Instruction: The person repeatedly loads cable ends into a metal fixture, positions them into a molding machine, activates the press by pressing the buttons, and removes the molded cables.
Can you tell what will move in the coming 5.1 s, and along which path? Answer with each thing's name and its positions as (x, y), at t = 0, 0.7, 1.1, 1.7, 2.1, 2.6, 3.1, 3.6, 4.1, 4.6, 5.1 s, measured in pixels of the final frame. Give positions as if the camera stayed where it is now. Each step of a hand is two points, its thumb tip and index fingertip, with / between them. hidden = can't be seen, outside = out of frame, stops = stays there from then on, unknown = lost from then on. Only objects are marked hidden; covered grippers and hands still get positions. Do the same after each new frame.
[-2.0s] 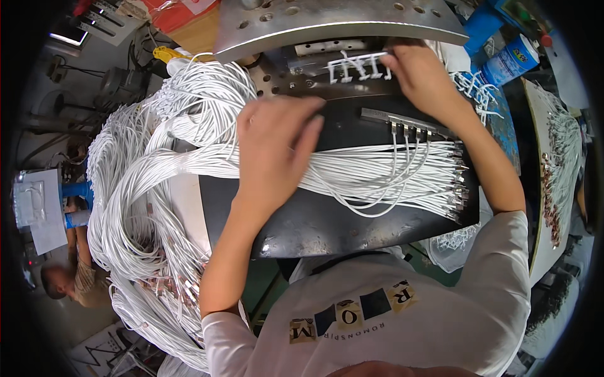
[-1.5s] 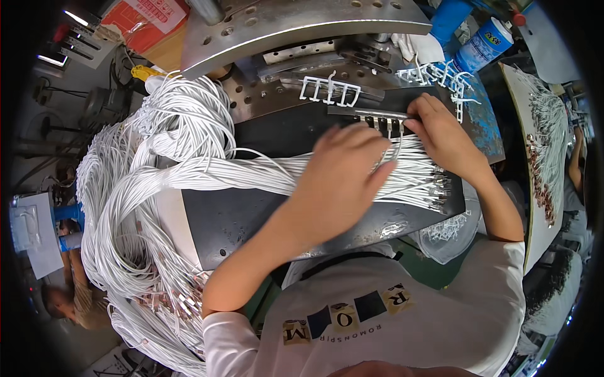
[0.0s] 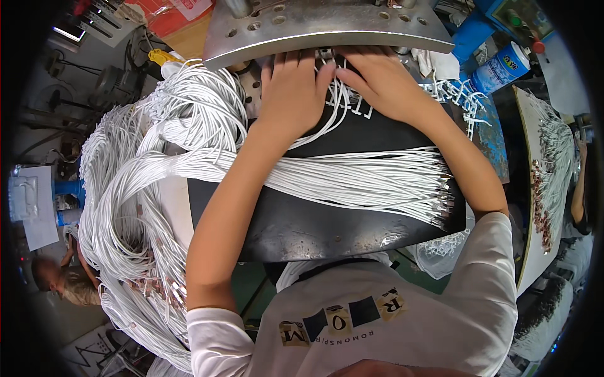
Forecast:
long metal fixture bar: (352, 95) (352, 95) (352, 95) (352, 95) (352, 95) (352, 95) (385, 118) (392, 112) (362, 112) (359, 98) (362, 100)
white plastic molding runner: (351, 102) (351, 102) (351, 102) (351, 102) (372, 118) (433, 105) hidden hidden hidden hidden hidden
bunch of four white cables: hidden hidden hidden hidden hidden (376, 145) (391, 195) (372, 165) (366, 155) (366, 151) (369, 149)
left hand: (327, 71)/(310, 50) (252, 250)/(265, 210) (253, 253)/(265, 211) (331, 172)/(335, 149) (333, 164)/(324, 156) (334, 155)/(324, 151) (382, 199)/(375, 202) (387, 166)/(391, 170) (387, 145)/(385, 152) (385, 133)/(377, 147) (382, 124)/(382, 138)
right hand: (345, 74)/(339, 52) (430, 228)/(410, 199) (432, 229)/(412, 200) (383, 104)/(383, 87) (389, 131)/(390, 122) (426, 103)/(432, 100) (410, 138)/(420, 124) (413, 142)/(415, 128) (392, 135)/(387, 122) (393, 112)/(373, 106) (396, 110)/(379, 103)

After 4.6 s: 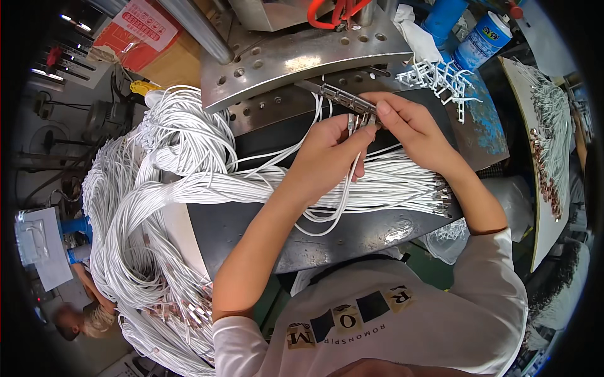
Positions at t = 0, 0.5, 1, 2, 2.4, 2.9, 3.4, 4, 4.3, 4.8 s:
long metal fixture bar: hidden hidden hidden hidden hidden hidden hidden (300, 72) (333, 85) (343, 89)
long metal fixture bar: (342, 97) (345, 99) (356, 104) (371, 91) (369, 98) (369, 122) (379, 125) (379, 125) (379, 125) (362, 115)
white plastic molding runner: hidden hidden hidden hidden hidden hidden hidden (319, 61) (352, 95) (341, 101)
bunch of four white cables: (320, 104) (320, 104) (320, 104) (320, 104) (320, 104) (311, 87) (309, 88) (130, 120) hidden hidden
bunch of four white cables: (357, 151) (359, 148) (356, 148) (371, 142) (369, 143) (383, 156) (383, 156) (383, 156) (383, 156) (380, 145)
left hand: (374, 129)/(368, 145) (369, 121)/(372, 135) (367, 119)/(365, 129) (349, 108)/(351, 113) (354, 113)/(363, 119) (312, 74)/(308, 76) (315, 86)/(322, 98) (160, 132)/(167, 120) (228, 153)/(211, 139) (394, 174)/(389, 151)
right hand: (378, 106)/(358, 102) (381, 104)/(364, 99) (374, 125)/(368, 102) (394, 107)/(387, 92) (389, 115)/(383, 96) (394, 120)/(389, 108) (342, 49)/(336, 33) (344, 43)/(337, 36) (361, 79)/(365, 67) (403, 119)/(408, 110)

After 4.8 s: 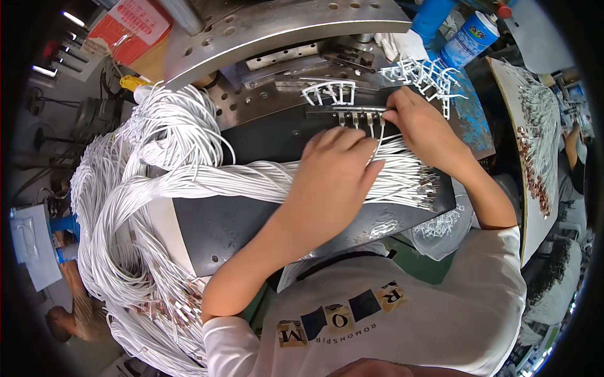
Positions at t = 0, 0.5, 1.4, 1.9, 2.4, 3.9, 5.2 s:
long metal fixture bar: (321, 84) (321, 84) (321, 84) (321, 84) (321, 84) (321, 84) (357, 97)
white plastic molding runner: (328, 92) (328, 92) (328, 92) (328, 92) (328, 92) (395, 89) hidden
bunch of four white cables: (366, 139) (308, 61) (306, 89) (303, 94) stops
left hand: (380, 167)/(375, 145) (330, 82)/(322, 91) (291, 60)/(278, 39) (298, 231)/(291, 191) (250, 259)/(256, 217) (311, 151)/(305, 147) (363, 132)/(366, 142)
right hand: (390, 115)/(395, 106) (335, 30)/(329, 22) (308, 63)/(303, 48) (406, 182)/(392, 154) (425, 212)/(399, 183) (384, 90)/(386, 70) (379, 106)/(380, 93)

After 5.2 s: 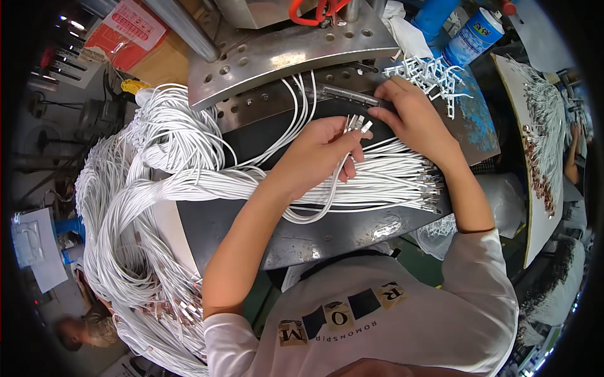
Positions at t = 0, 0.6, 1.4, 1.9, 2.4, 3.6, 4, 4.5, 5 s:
long metal fixture bar: (356, 97) (349, 87) (343, 89) (360, 88) (352, 93) (361, 98) (369, 118) stops
bunch of four white cables: (301, 96) (301, 96) (301, 96) (301, 96) (301, 96) (301, 96) (298, 64) (310, 77) (332, 103)
bunch of four white cables: (347, 153) (346, 146) (350, 144) (348, 139) (356, 139) (362, 142) (371, 145) stops
left hand: (362, 134)/(366, 143) (367, 129)/(364, 142) (368, 125)/(371, 134) (357, 113)/(355, 122) (357, 109)/(359, 126) (350, 112)/(352, 117) (319, 77)/(304, 69) (318, 67)/(316, 66) (343, 99)/(333, 118)
right hand: (379, 105)/(380, 93) (380, 110)/(370, 98) (377, 96)/(356, 92) (376, 98)/(363, 85) (370, 114)/(363, 91) (381, 115)/(378, 93) (364, 99)/(361, 83) (351, 37)/(347, 20) (358, 38)/(353, 34)

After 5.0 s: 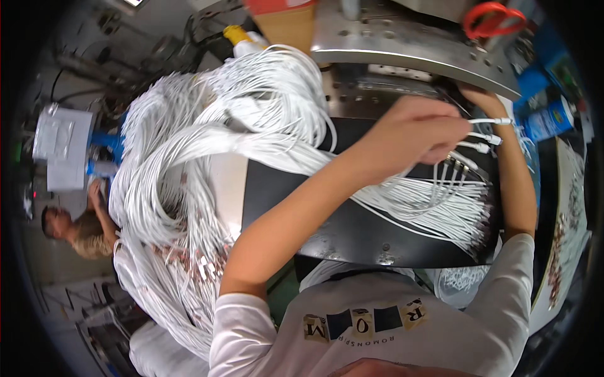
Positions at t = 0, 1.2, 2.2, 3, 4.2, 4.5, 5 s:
long metal fixture bar: (458, 157) (458, 157) (458, 157) (458, 157) (430, 126) hidden hidden
bunch of four white cables: (464, 138) (365, 97) (359, 101) (355, 98) hidden hidden hidden
bunch of four white cables: (446, 185) (446, 185) (446, 185) (446, 185) (440, 157) (421, 92) (420, 90)
left hand: (458, 136)/(445, 147) (300, 102)/(309, 151) (298, 108)/(305, 152) (306, 97)/(303, 139) (446, 190)/(439, 182) (438, 123)/(424, 128) (425, 97)/(411, 100)
right hand: (455, 80)/(451, 75) (382, 112)/(368, 113) (392, 126)/(398, 128) (382, 120)/(394, 131) (468, 139)/(470, 131) (443, 82)/(441, 67) (438, 66)/(436, 51)

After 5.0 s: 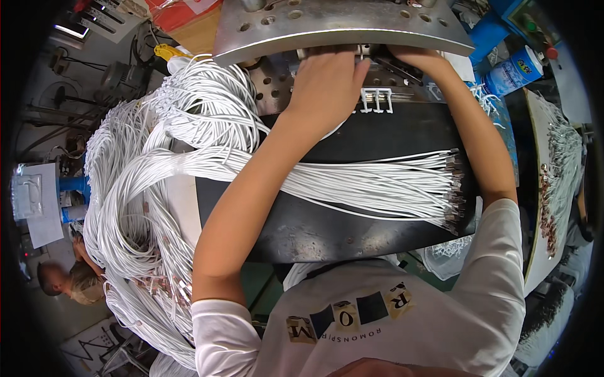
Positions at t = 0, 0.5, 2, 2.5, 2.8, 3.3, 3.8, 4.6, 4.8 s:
long metal fixture bar: (382, 95) (382, 95) (382, 95) (382, 95) (382, 95) (382, 95) (400, 113) (404, 89) (384, 110)
white plastic molding runner: (372, 99) (372, 99) (372, 99) (372, 99) (396, 126) (486, 110) hidden hidden hidden
bunch of four white cables: (359, 64) (344, 92) (350, 97) stops
bunch of four white cables: hidden hidden hidden hidden (382, 158) (389, 161) (408, 183) (384, 159) (379, 162)
left hand: (365, 71)/(352, 77) (338, 56)/(322, 33) (287, 255)/(291, 212) (347, 170)/(340, 157) (351, 166)/(344, 157) (348, 167)/(341, 161) (392, 188)/(390, 185) (403, 151)/(407, 151) (402, 154)/(397, 155)
right hand: (378, 35)/(375, 20) (346, 60)/(344, 38) (435, 228)/(431, 197) (403, 111)/(402, 99) (402, 126)/(403, 120) (473, 88)/(483, 85) (421, 130)/(435, 123) (416, 133)/(406, 115) (409, 132)/(402, 112)

